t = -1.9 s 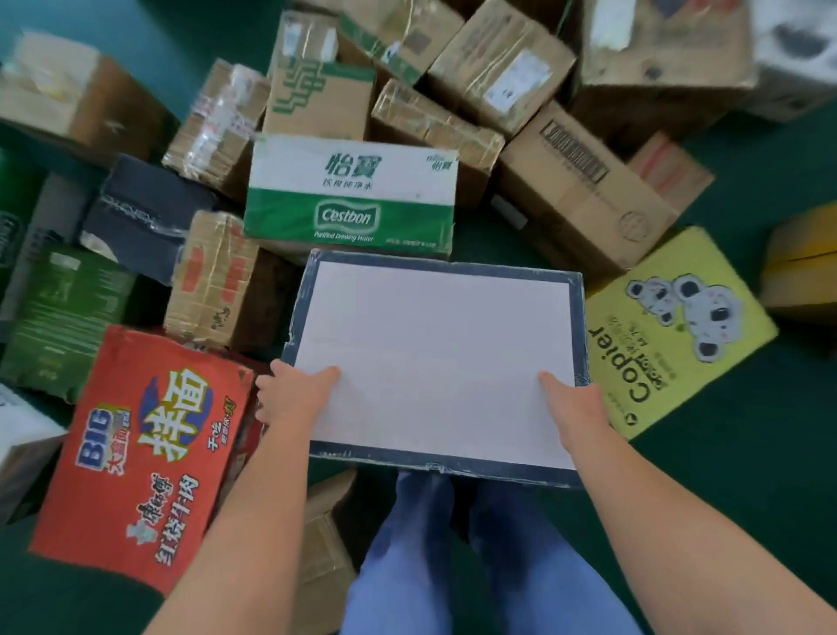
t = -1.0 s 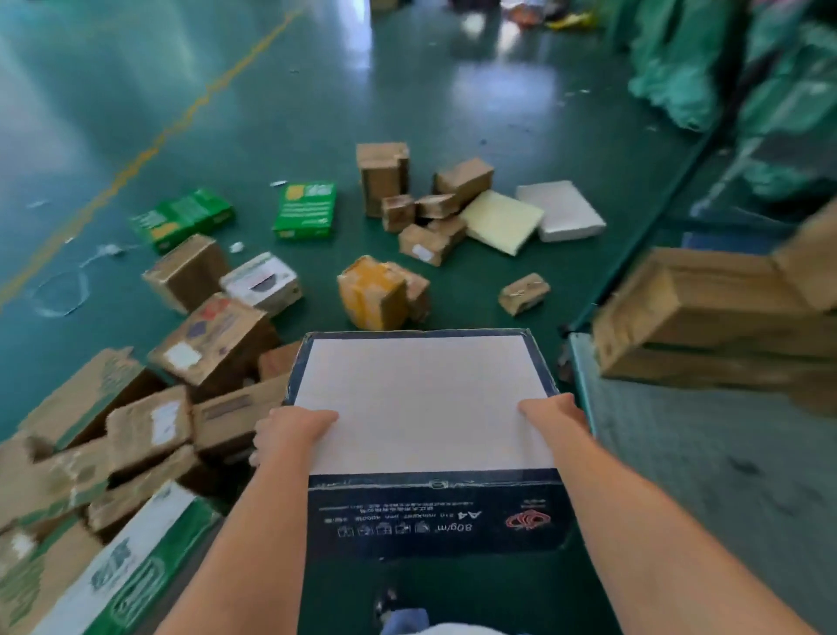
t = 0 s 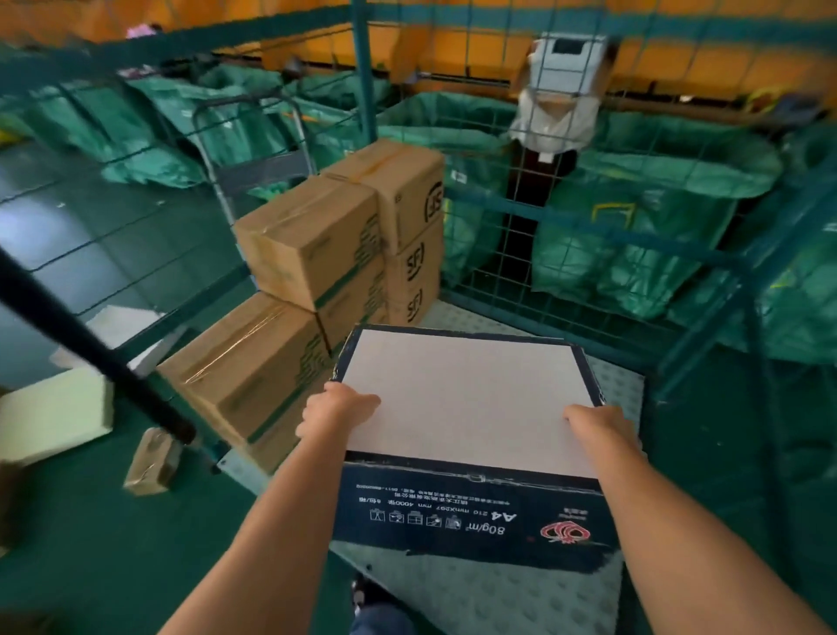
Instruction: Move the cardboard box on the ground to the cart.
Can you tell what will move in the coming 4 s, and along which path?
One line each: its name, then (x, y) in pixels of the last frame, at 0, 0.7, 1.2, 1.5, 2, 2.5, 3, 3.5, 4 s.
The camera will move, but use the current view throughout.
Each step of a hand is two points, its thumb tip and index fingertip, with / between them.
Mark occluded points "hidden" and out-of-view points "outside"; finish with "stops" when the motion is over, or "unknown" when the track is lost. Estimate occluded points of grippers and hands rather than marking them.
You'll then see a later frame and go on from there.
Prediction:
navy A4 paper box with white top: (473, 439) (490, 327) (495, 335) (488, 339) (477, 351) (479, 330) stops
left hand: (374, 394)/(335, 389) (414, 253)/(394, 246) (444, 274)/(430, 266) (444, 290)/(433, 277) (438, 306)/(425, 291) (436, 286)/(435, 280) (396, 260)/(401, 260) (307, 302)/(313, 307) (116, 478)/(129, 475)
right hand: (568, 412)/(593, 417) (555, 295)/(580, 306) (542, 305)/(568, 315) (531, 315)/(557, 322) (516, 329)/(546, 335) (507, 307)/(528, 311) (467, 276)/(465, 280) (384, 306)/(382, 303) (220, 409)/(220, 409)

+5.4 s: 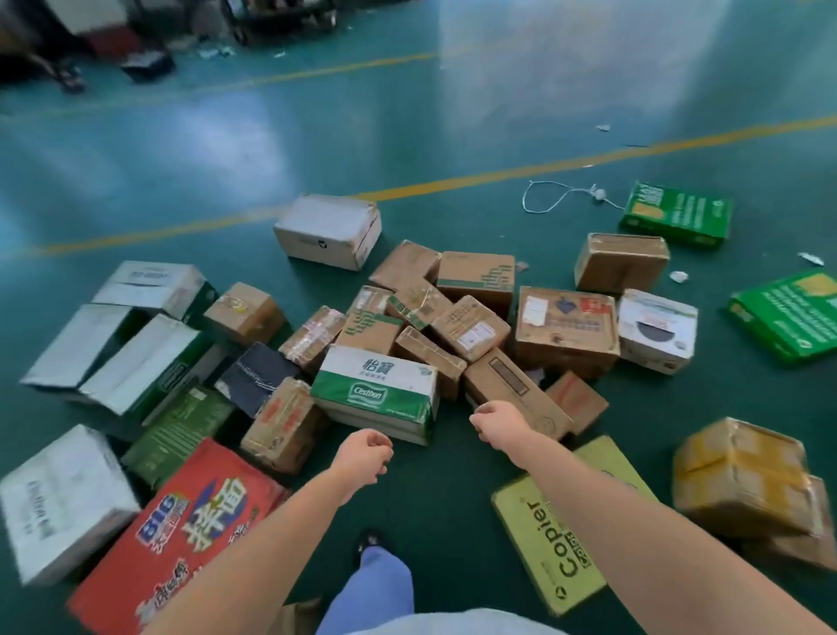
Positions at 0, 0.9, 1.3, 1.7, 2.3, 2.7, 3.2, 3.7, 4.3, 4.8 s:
white and green Cestbon box: (375, 393) (375, 393) (376, 393) (367, 412) (367, 432) (365, 433) (357, 400) (392, 333) (539, 399) outside
left hand: (377, 448)/(382, 446) (344, 369)/(343, 370) (357, 386)/(347, 393) (365, 377)/(344, 408) (359, 416)/(356, 423) (350, 423)/(352, 426) (333, 380)/(320, 395) (362, 294)/(342, 293) (520, 311)/(517, 282) outside/(693, 575)
right hand: (466, 415)/(466, 412) (386, 350)/(394, 347) (386, 371)/(397, 361) (380, 389)/(384, 393) (381, 394)/(393, 395) (370, 392)/(385, 384) (371, 352)/(397, 349) (418, 304)/(448, 310) (588, 416)/(626, 468) outside

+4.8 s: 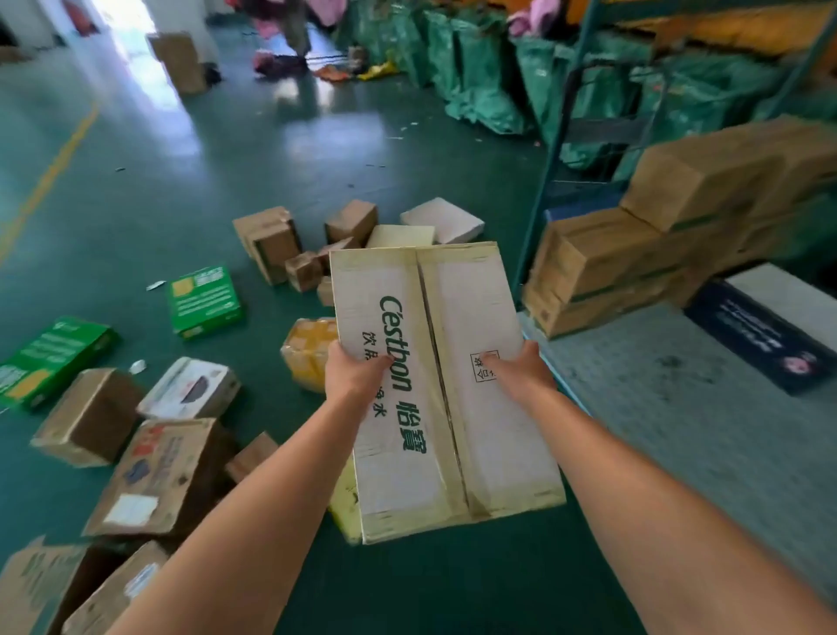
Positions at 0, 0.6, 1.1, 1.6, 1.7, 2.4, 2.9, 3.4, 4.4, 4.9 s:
white and green Cestbon box: (442, 390) (691, 358) (772, 318) outside outside outside outside outside outside outside
left hand: (398, 356)/(366, 345) (651, 316)/(624, 302) (738, 269)/(710, 263) outside outside outside outside outside outside outside
right hand: (493, 352)/(520, 350) (751, 336)/(779, 348) (831, 311)/outside outside outside outside outside outside outside outside

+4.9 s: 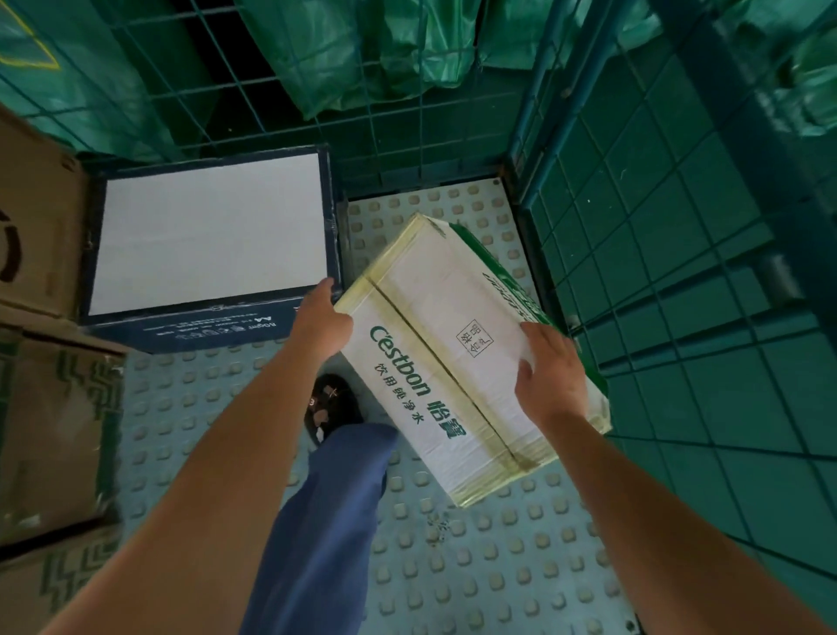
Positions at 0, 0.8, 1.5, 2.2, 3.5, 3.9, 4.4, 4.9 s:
white and green Cestbon box: (464, 359) (447, 383) (468, 307) (445, 227) (444, 219) stops
left hand: (340, 321)/(326, 278) (369, 300)/(326, 274) (370, 339)/(351, 346) (382, 302)/(347, 278) (355, 355)/(371, 338) (396, 613)/(406, 539) outside unknown
right hand: (530, 358)/(528, 319) (524, 365)/(606, 370) (522, 344)/(586, 337) (487, 270)/(512, 247) (551, 335)/(529, 328) (685, 587)/(648, 535) outside unknown

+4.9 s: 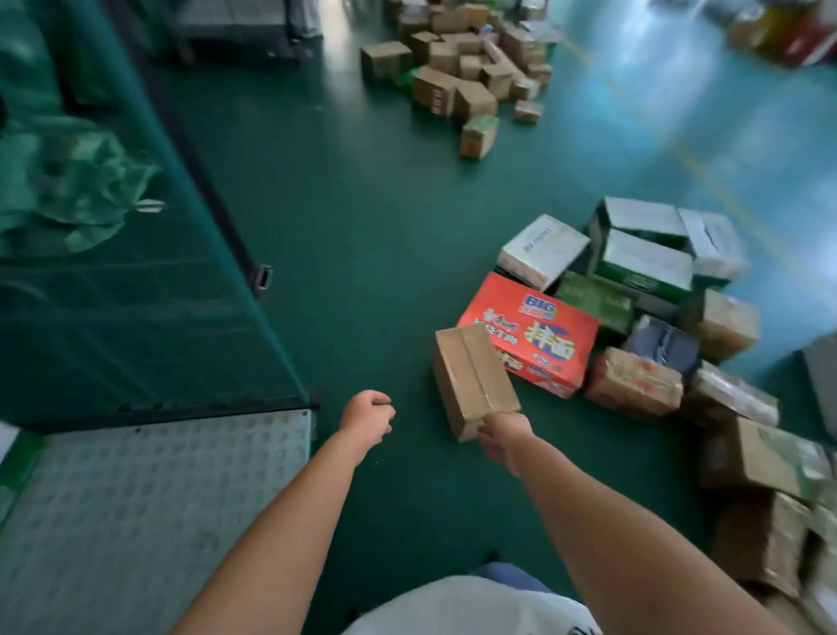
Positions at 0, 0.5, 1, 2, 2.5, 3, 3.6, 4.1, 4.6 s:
long taped brown cardboard box: (475, 380) (475, 380) (475, 380) (458, 374) (450, 332) (441, 350) (255, 581) outside outside
left hand: (392, 410)/(394, 401) (517, 385)/(516, 378) (492, 338)/(495, 336) (441, 371)/(425, 391) (423, 330)/(405, 358) (399, 365)/(392, 405) outside outside outside
right hand: (493, 428)/(487, 425) (600, 399)/(592, 399) (573, 355)/(569, 356) (482, 368)/(483, 363) (464, 302)/(462, 298) (426, 312)/(412, 307) (165, 530)/(200, 513) outside outside

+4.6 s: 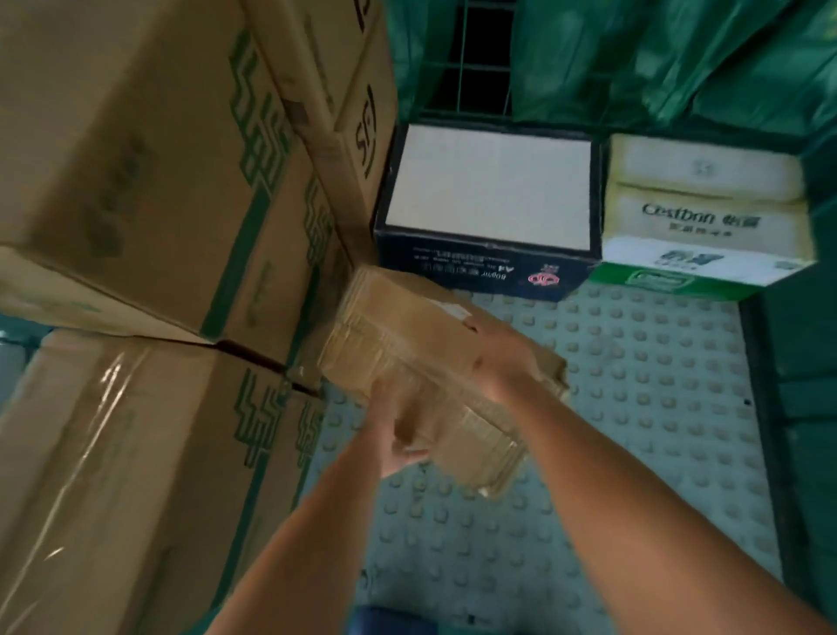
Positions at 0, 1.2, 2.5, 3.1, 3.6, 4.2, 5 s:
long taped brown cardboard box: (438, 377) (414, 290) (402, 324) (402, 324) hidden hidden hidden
left hand: (394, 364)/(411, 403) (327, 331)/(300, 311) (446, 523)/(469, 492) outside unknown
right hand: (485, 362)/(466, 320) (465, 347)/(499, 320) (718, 601)/(688, 573) unknown

